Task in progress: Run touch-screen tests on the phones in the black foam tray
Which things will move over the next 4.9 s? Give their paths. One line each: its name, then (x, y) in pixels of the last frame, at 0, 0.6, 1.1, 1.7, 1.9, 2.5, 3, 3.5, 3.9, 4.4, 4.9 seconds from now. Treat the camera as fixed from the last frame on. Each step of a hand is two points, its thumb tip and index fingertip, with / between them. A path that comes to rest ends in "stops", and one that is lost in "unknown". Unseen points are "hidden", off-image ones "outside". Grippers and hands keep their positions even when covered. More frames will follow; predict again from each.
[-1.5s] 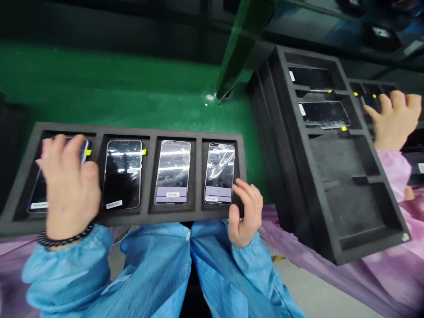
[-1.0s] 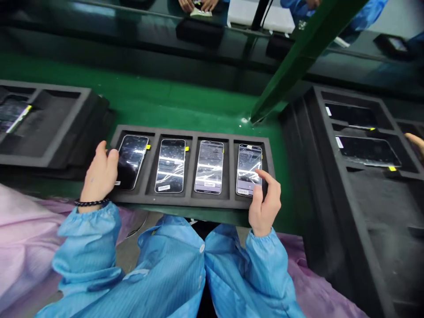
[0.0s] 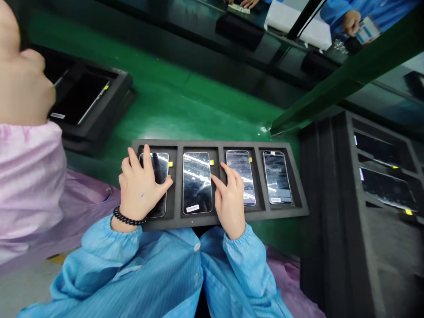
left hand: (167, 174)/(145, 146) (150, 186)/(152, 161) (129, 206)/(146, 197) (137, 177)/(151, 160) (139, 187)/(154, 176) (143, 178)/(155, 162) (134, 177)/(145, 155) (139, 172)/(146, 155) (148, 171)/(155, 156) (138, 173)/(148, 153) (136, 186)/(151, 171)
right hand: (224, 188)/(209, 176) (217, 186)/(212, 169) (204, 197)/(197, 191) (206, 172)/(201, 165) (202, 178)/(199, 173) (197, 173)/(195, 161) (199, 170)/(196, 163) (197, 170)/(193, 161) (203, 171)/(201, 162) (205, 180)/(200, 176) (193, 192)/(186, 188)

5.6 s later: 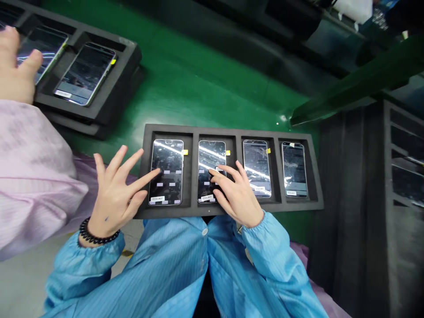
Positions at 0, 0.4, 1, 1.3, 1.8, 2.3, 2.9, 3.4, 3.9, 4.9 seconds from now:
left hand: (143, 186)/(161, 172) (157, 190)/(169, 172) (140, 209)/(157, 183) (144, 210)/(160, 186) (128, 222)/(147, 190) (136, 227)/(153, 202) (113, 228)/(140, 186) (153, 161)/(160, 143) (157, 168)/(170, 148) (146, 165)/(156, 142)
right hand: (217, 189)/(209, 185) (209, 195)/(201, 186) (224, 200)/(215, 196) (235, 213)/(223, 210) (215, 220)/(204, 210) (221, 194)/(212, 186) (170, 223)/(163, 213) (216, 175)/(209, 166) (228, 178)/(218, 170) (181, 199)/(169, 192)

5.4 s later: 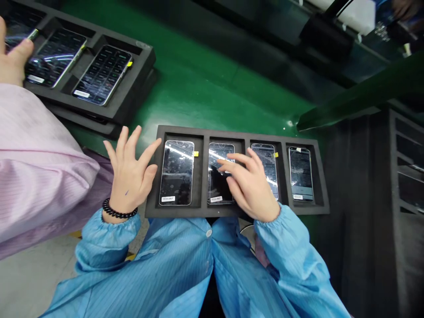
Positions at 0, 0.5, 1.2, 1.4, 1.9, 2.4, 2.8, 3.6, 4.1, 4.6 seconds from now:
left hand: (156, 161)/(162, 139) (181, 160)/(189, 144) (175, 160)/(179, 147) (171, 159)/(174, 146) (175, 174)/(175, 154) (169, 191)/(174, 166) (169, 192)/(175, 166) (167, 229)/(166, 199) (153, 226)/(165, 208) (160, 230)/(182, 206)
right hand: (229, 177)/(216, 171) (225, 157)/(212, 152) (233, 161)/(221, 153) (240, 161)/(228, 154) (241, 172)/(229, 163) (241, 181)/(230, 172) (242, 164)/(230, 156) (244, 215)/(230, 204) (247, 218)/(236, 214) (236, 218)/(221, 215)

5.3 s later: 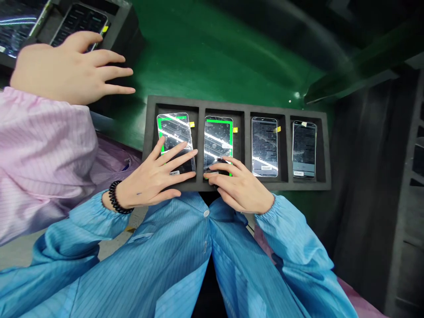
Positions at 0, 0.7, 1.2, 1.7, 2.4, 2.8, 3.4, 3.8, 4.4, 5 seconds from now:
left hand: (182, 193)/(199, 175) (180, 148)/(193, 138) (177, 120)/(187, 115) (180, 127)/(188, 117) (147, 132)/(161, 118) (139, 155)/(158, 128) (143, 158)/(160, 128) (145, 156)/(162, 127) (147, 156)/(160, 126) unknown
right hand: (219, 187)/(206, 185) (220, 146)/(207, 143) (220, 124)/(209, 123) (219, 128)/(208, 129) (221, 128)/(208, 123) (248, 160)/(232, 154) (225, 191)/(208, 184) (225, 167)/(222, 142) (219, 176)/(204, 157) (213, 185)/(199, 184)

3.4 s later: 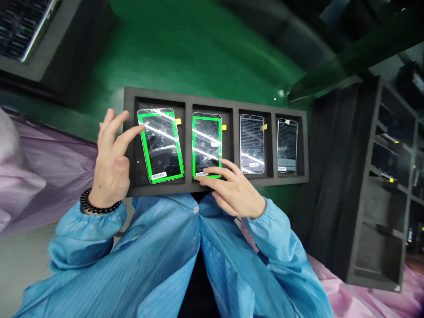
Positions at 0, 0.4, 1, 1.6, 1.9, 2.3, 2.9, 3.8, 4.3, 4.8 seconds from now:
right hand: (216, 191)/(198, 184) (215, 166)/(211, 141) (209, 176)/(193, 157) (203, 186)/(188, 185) (184, 191)/(171, 191) (178, 176)/(155, 144) (153, 185)/(140, 184) (155, 184)/(137, 183) (174, 172)/(152, 171) (233, 121)/(221, 112)

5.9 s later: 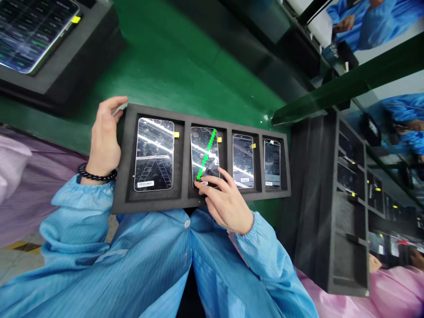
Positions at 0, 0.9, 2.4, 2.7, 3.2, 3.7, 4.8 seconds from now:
right hand: (209, 198)/(192, 191) (204, 144)/(192, 138) (234, 181)/(220, 177) (212, 143)/(197, 136) (211, 151)/(197, 147) (219, 173)/(204, 161) (232, 149)/(221, 142)

